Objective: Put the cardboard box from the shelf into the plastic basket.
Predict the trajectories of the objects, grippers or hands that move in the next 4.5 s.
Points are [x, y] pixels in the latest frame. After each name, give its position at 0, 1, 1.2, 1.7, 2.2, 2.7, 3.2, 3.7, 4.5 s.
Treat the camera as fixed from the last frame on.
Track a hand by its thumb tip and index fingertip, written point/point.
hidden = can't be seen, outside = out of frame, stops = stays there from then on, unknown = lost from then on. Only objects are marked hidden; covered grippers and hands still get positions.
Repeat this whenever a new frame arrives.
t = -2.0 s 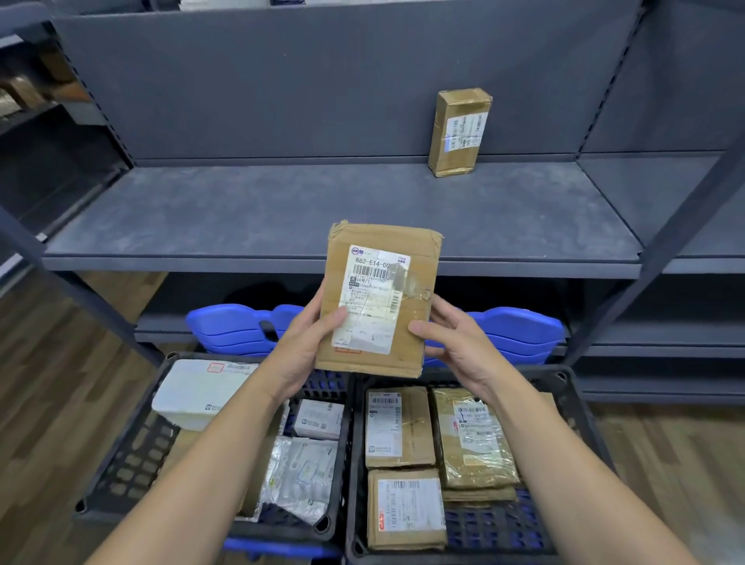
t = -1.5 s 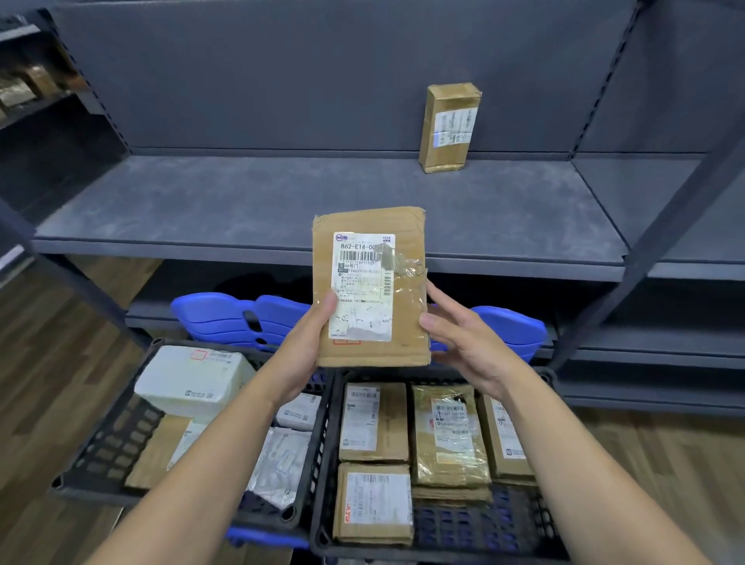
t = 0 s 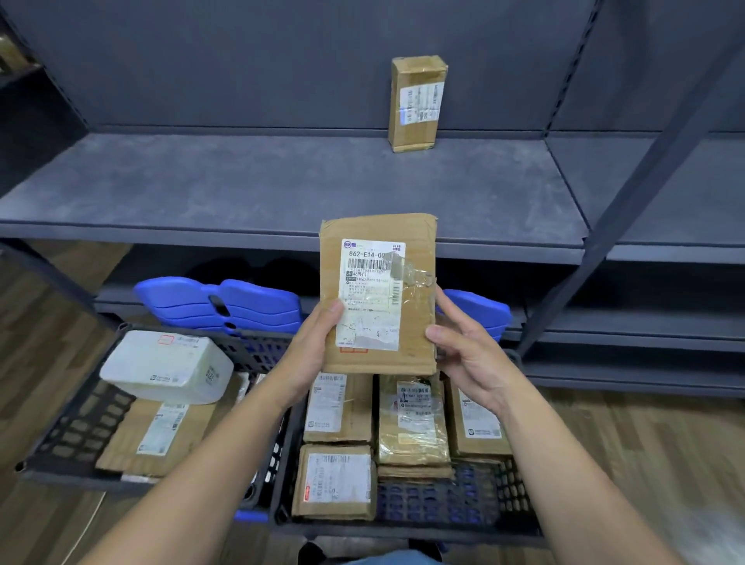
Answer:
large flat cardboard box with white label: [378, 294] [417, 298] [410, 305] [411, 322] [466, 373] [477, 394] [489, 397] stops
left hand: [341, 300]/[357, 298] [378, 293]/[399, 299] [373, 302]/[395, 309] [383, 313]/[389, 325] [442, 361]/[447, 370] [453, 384]/[448, 388] [467, 396]/[470, 400] [472, 390]/[457, 363] [443, 371]/[424, 348]
right hand: [421, 334]/[421, 285] [463, 331]/[459, 290] [456, 336]/[452, 299] [453, 348]/[446, 319] [490, 377]/[494, 360] [503, 389]/[503, 376] [519, 392]/[520, 378] [485, 393]/[498, 379] [468, 379]/[471, 354]

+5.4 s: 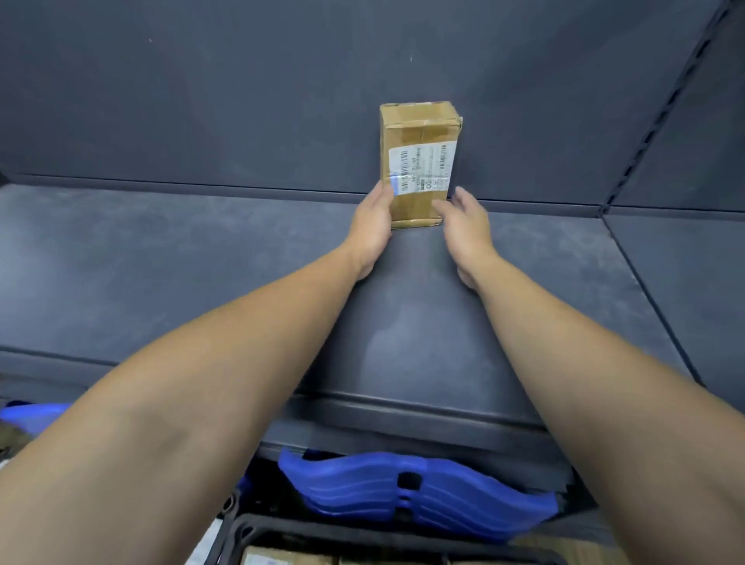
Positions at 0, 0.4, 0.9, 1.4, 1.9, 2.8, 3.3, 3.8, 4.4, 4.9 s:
small cardboard box with blue-and-white label: [419, 164] [423, 163] [378, 230] [299, 472] outside outside outside outside outside outside
left hand: [394, 185]/[409, 180] [392, 201]/[390, 167] [344, 229]/[334, 216] [237, 359]/[257, 340] outside/[178, 532] outside/[135, 562] outside/[171, 470] [197, 556]/[212, 461] [193, 478]/[240, 466] outside/[236, 545]
right hand: [430, 206]/[442, 189] [429, 199]/[429, 195] [441, 233]/[463, 220] [411, 444]/[408, 390] outside outside outside outside outside [435, 562]/[413, 551]

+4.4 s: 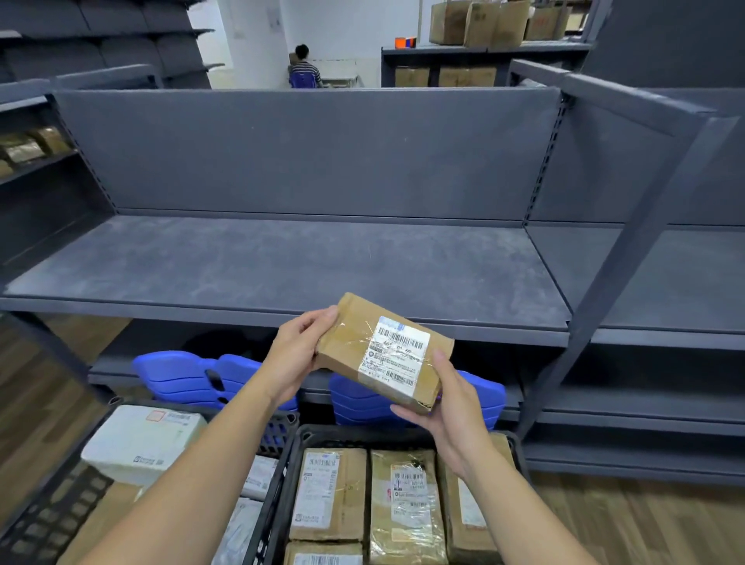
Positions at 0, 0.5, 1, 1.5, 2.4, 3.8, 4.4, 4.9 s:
small cardboard box with blue-and-white label: [385, 352] [382, 346] [382, 354] [387, 351] [386, 395] [384, 373] [414, 437] [419, 561]
left hand: [336, 309]/[347, 317] [335, 341]/[346, 351] [335, 354]/[344, 354] [287, 334]/[341, 347] [364, 403]/[374, 410] [329, 367]/[328, 341] [359, 422]/[355, 415] [370, 548]/[360, 532]
right hand: [434, 351]/[415, 352] [434, 342]/[425, 332] [435, 349]/[434, 332] [447, 334]/[430, 344] [397, 343]/[406, 346] [425, 381]/[411, 361] [447, 414]/[439, 415] [459, 546]/[455, 548]

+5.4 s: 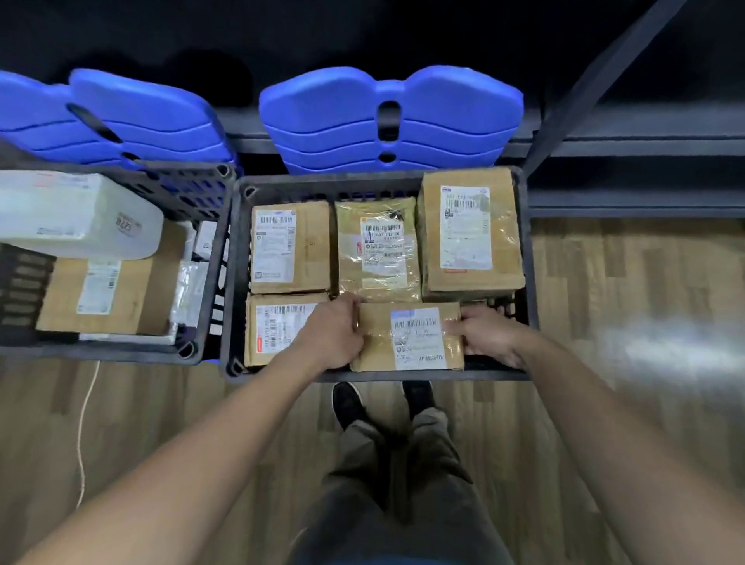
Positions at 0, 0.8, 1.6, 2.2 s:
small cardboard box with blue-and-white label: [406, 337] [407, 335] [389, 337] [394, 336]
left hand: [359, 325]/[360, 300] [365, 322]/[359, 303] [363, 342]/[363, 321] [364, 312]/[362, 308]
right hand: [440, 325]/[430, 323] [422, 314]/[420, 319] [407, 316]/[422, 330] [433, 307]/[430, 303]

